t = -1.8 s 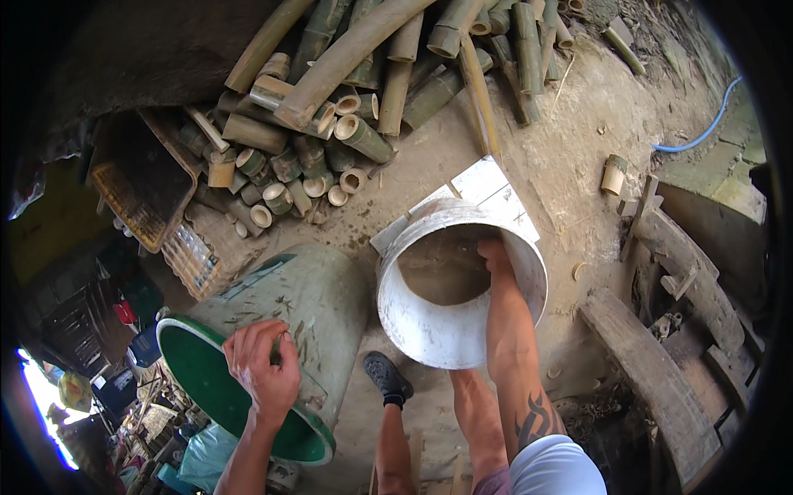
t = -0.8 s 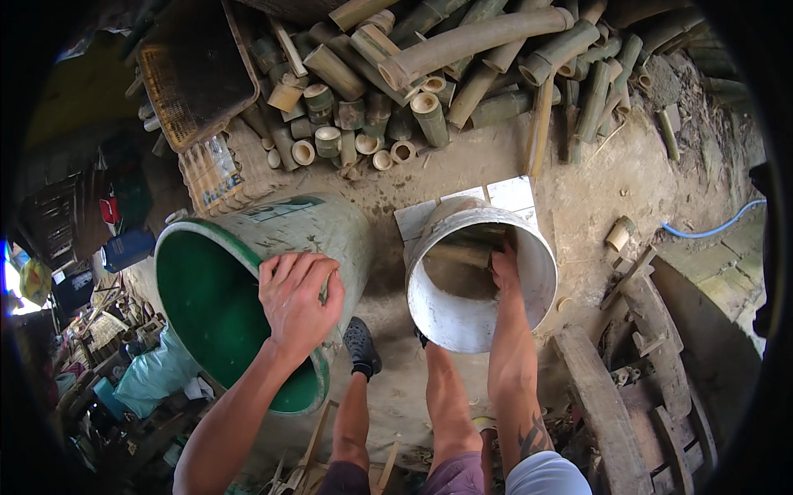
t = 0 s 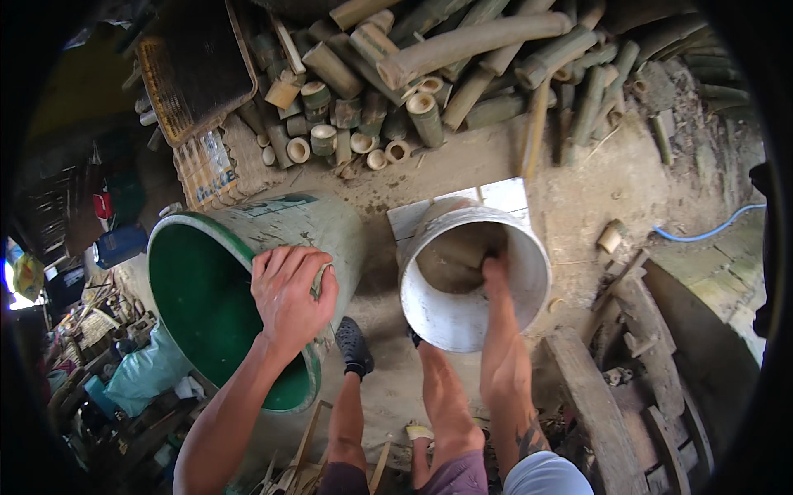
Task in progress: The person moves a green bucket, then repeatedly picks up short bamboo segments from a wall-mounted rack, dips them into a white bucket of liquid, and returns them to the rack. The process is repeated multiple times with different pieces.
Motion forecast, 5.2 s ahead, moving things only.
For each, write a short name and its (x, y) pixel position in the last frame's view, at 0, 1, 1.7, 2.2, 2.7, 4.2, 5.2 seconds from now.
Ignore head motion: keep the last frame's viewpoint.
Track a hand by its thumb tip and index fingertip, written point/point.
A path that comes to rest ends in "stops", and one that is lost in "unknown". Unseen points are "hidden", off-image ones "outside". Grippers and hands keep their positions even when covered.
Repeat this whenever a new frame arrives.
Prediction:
large green bucket: (253, 295) (252, 288) (263, 278) (264, 275) (267, 279) hidden hidden
bunch of wet bamboo segments: (460, 256) (461, 309) (453, 326) (295, 416) hidden hidden hidden
left hand: (325, 270)/(326, 263) (295, 399)/(293, 390) (277, 387)/(274, 378) stops
right hand: (485, 256)/(491, 243) (477, 348)/(472, 326) (478, 361)/(473, 338) (356, 470)/(329, 454) (282, 307)/(268, 287) unknown

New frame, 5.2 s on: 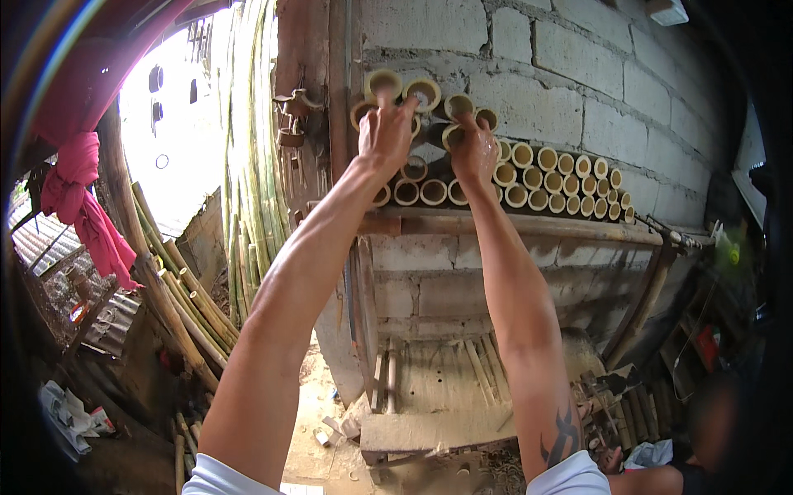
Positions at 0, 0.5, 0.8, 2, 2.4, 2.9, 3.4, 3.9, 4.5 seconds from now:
bunch of green bamboo segments: (394, 105) (359, 51) (170, 244) outside outside outside outside outside outside
bunch of yellowish bamboo segments: (467, 124) (457, 93) (408, 102) outside outside outside outside outside outside
left hand: (397, 122)/(410, 103) (332, 66)/(346, 33) (150, 250)/(161, 211) outside outside outside outside outside outside
right hand: (465, 139)/(462, 120) (462, 106)/(468, 82) (443, 118)/(459, 89) outside outside outside outside outside outside

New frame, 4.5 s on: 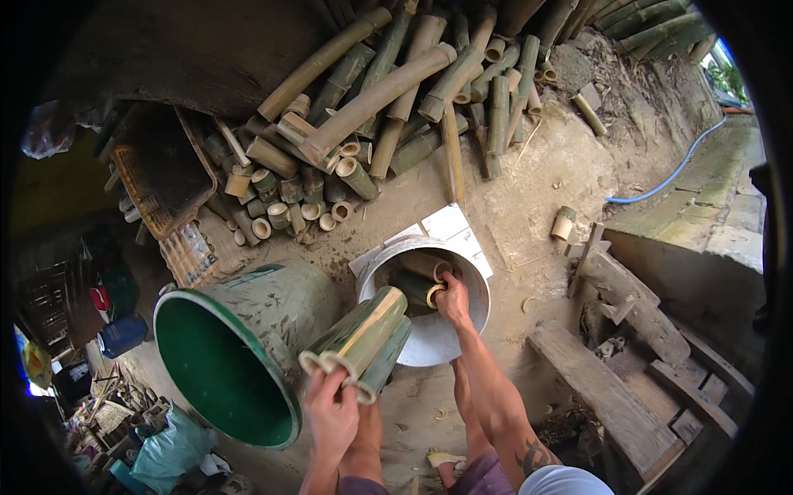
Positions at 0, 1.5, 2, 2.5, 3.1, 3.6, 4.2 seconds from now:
bunch of green bamboo segments: (361, 343) (413, 285) hidden hidden hidden hidden hidden
bunch of yellowish bamboo segments: (421, 280) (454, 309) (458, 303) (456, 308) (458, 310) (461, 300) (460, 302)
left hand: (342, 386)/(347, 371) (399, 276)/(396, 268) (394, 277)/(387, 267) (392, 272)/(389, 263) (397, 281)/(387, 273) (398, 278)/(388, 267) (402, 275)/(399, 262)
right hand: (439, 290)/(438, 275) (474, 340)/(465, 324) (476, 336)/(467, 319) (470, 342)/(458, 320) (479, 340)/(474, 325) (483, 333)/(474, 317) (483, 332)/(475, 316)

